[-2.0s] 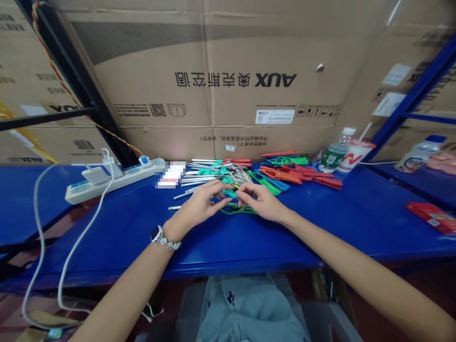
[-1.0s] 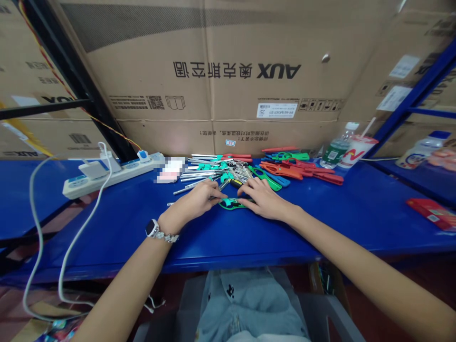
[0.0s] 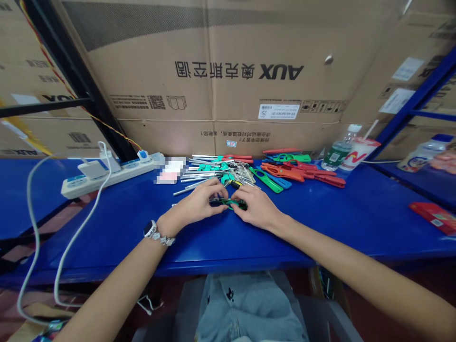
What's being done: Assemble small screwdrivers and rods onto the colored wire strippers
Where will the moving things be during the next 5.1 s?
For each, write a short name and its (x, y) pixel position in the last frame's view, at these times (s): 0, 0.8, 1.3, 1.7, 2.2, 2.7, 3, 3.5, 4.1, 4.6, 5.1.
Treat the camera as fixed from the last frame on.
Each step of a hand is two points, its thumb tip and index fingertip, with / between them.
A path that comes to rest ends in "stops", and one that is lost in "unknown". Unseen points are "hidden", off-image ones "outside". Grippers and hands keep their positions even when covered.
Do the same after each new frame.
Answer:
green lighter body with metal rod: (229, 202) (230, 201) (228, 200) (228, 200) (228, 199) (228, 199) (228, 199) (228, 201) (231, 200) (240, 197) (240, 197)
green plastic cover shell: (270, 182) (270, 182) (270, 182) (270, 182) (270, 182) (270, 182) (270, 182) (270, 182) (270, 182) (267, 178) (259, 175)
left hand: (227, 205)/(229, 200) (229, 205)/(228, 211) (228, 204)/(226, 211) (226, 205)/(225, 210) (226, 205)/(224, 210) (227, 204)/(224, 210) (227, 204)/(225, 209) (226, 204)/(223, 210) (224, 201)/(225, 201) (257, 174)/(256, 177) (256, 177)/(258, 175)
right hand: (232, 204)/(231, 203) (232, 200)/(234, 200) (233, 200)/(232, 200) (234, 199)/(232, 198) (233, 200)/(227, 198) (233, 199)/(228, 197) (232, 200)/(227, 200) (230, 200)/(228, 203) (240, 194)/(234, 186) (266, 181)/(267, 180) (269, 179)/(266, 180)

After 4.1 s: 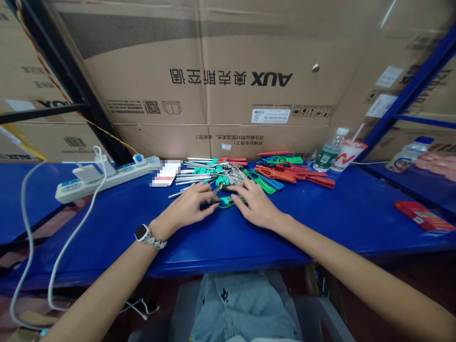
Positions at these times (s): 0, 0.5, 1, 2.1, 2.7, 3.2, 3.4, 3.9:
green lighter body with metal rod: (225, 202) (234, 199) (234, 199) (222, 203) (224, 204) (227, 205) (226, 205) (231, 204)
green plastic cover shell: (264, 184) (260, 180) (250, 178) (225, 200) (227, 202) (229, 203) (228, 204) (233, 202)
left hand: (218, 204)/(219, 204) (250, 177)/(249, 180) (249, 180)/(251, 178) (204, 207)/(203, 202) (205, 205)/(206, 203) (207, 204)/(207, 204) (208, 205)/(209, 203) (215, 204)/(214, 203)
right hand: (234, 196)/(228, 189) (260, 184)/(261, 183) (262, 182)/(259, 182) (229, 206)/(225, 197) (231, 208)/(228, 199) (232, 210)/(230, 202) stops

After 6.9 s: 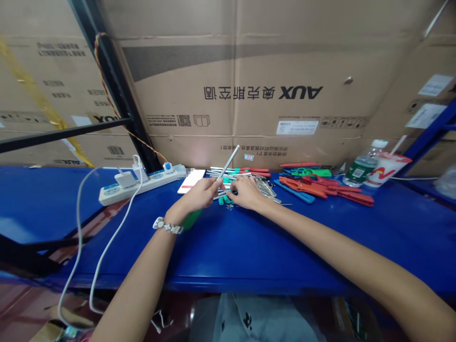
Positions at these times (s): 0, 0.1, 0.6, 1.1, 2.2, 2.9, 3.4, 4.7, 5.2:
green lighter body with metal rod: (194, 216) (193, 218) (229, 199) (232, 203) (203, 210) (240, 196) (243, 198) (247, 198) (252, 199)
small green plastic collar: hidden hidden hidden (279, 180) (274, 184) (249, 196) hidden (261, 189) (260, 182)
left hand: (225, 179)/(224, 191) (226, 179)/(225, 191) (241, 198)/(233, 208) (243, 202)/(235, 209) (239, 202)/(233, 207) (245, 202)/(249, 188) (249, 203)/(253, 185) (253, 201)/(252, 202) (263, 204)/(260, 206)
right hand: (229, 192)/(232, 194) (230, 192)/(231, 195) (277, 169)/(277, 182) (278, 176)/(282, 182) (278, 178)/(279, 187) (248, 202)/(249, 195) (252, 193)/(257, 192) (262, 180)/(261, 185) (267, 171)/(274, 191)

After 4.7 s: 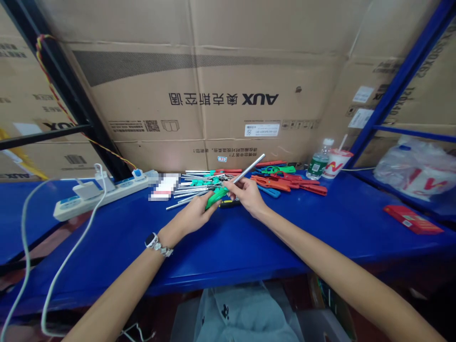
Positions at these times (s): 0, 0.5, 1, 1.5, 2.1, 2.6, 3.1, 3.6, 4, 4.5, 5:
green lighter body with metal rod: (213, 199) (218, 199) (211, 196) (222, 203) (210, 220) (221, 215) (219, 214) (218, 215) (209, 217) stops
black and yellow screwdriver: (228, 202) (228, 202) hidden hidden hidden (231, 204) (227, 180) (237, 170) (234, 182) (240, 177) (244, 176)
small green plastic collar: (224, 189) (223, 183) (222, 177) (221, 171) hidden hidden hidden hidden hidden hidden hidden
left hand: (220, 201)/(221, 202) (227, 203)/(227, 205) (230, 197)/(222, 205) (229, 200)/(228, 205) (216, 190)/(208, 210) (226, 220)/(225, 211) (230, 218)/(227, 211) (234, 219)/(227, 211) (199, 184)/(202, 194) (207, 198)/(209, 197) (218, 201)/(216, 204)
right hand: (223, 181)/(226, 186) (231, 172)/(238, 190) (221, 169)/(228, 184) (217, 178)/(221, 187) (211, 228)/(209, 221) (239, 206)/(231, 201) (227, 190)/(231, 186) (224, 177)/(233, 171) (220, 188)/(227, 185) (224, 182)/(229, 180) (228, 178)/(235, 180)

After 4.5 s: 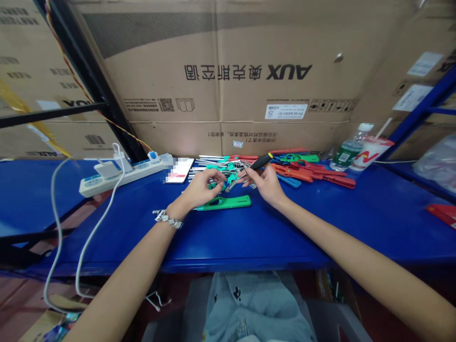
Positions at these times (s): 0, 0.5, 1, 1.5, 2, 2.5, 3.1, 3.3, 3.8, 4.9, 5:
green lighter body with metal rod: (225, 203) (225, 203) (225, 203) (237, 202) (237, 199) stops
black and yellow screwdriver: (261, 162) (266, 161) (261, 163) (269, 153) (259, 158) (258, 156) (251, 159) (249, 161) (248, 160) (246, 163) (252, 161)
left hand: (224, 184)/(225, 183) (235, 187)/(232, 191) (231, 190)/(229, 193) (252, 197)/(245, 189) (251, 206)/(244, 200) stops
right hand: (243, 167)/(247, 165) (248, 163)/(254, 165) (244, 170)/(247, 167) (253, 163)/(259, 158) (248, 168)/(254, 164) (247, 168)/(253, 163) (243, 171)/(249, 167) (240, 174)/(245, 168) (238, 176)/(246, 169) (234, 176)/(243, 170) (240, 171)/(242, 165)

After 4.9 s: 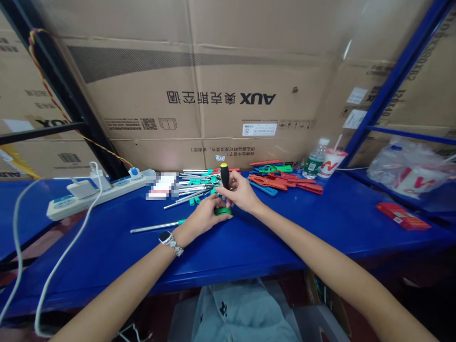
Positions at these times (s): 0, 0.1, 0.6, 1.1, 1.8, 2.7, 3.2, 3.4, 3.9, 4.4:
left hand: (232, 215)/(227, 211) (232, 215)/(228, 212) (233, 216)/(227, 211) (232, 216)/(227, 212) (233, 216)/(228, 212) (233, 215)/(227, 211) (233, 216)/(228, 212) (233, 216)/(226, 213) (233, 216)/(228, 212) (226, 194)/(220, 181)
right hand: (215, 189)/(223, 183) (219, 185)/(222, 179) (218, 187)/(225, 182) (216, 188)/(226, 184) (225, 189)/(224, 187) (218, 187)/(228, 182) (217, 190)/(227, 184) (223, 192)/(221, 191) (225, 186)/(223, 187) (219, 188)/(228, 185)

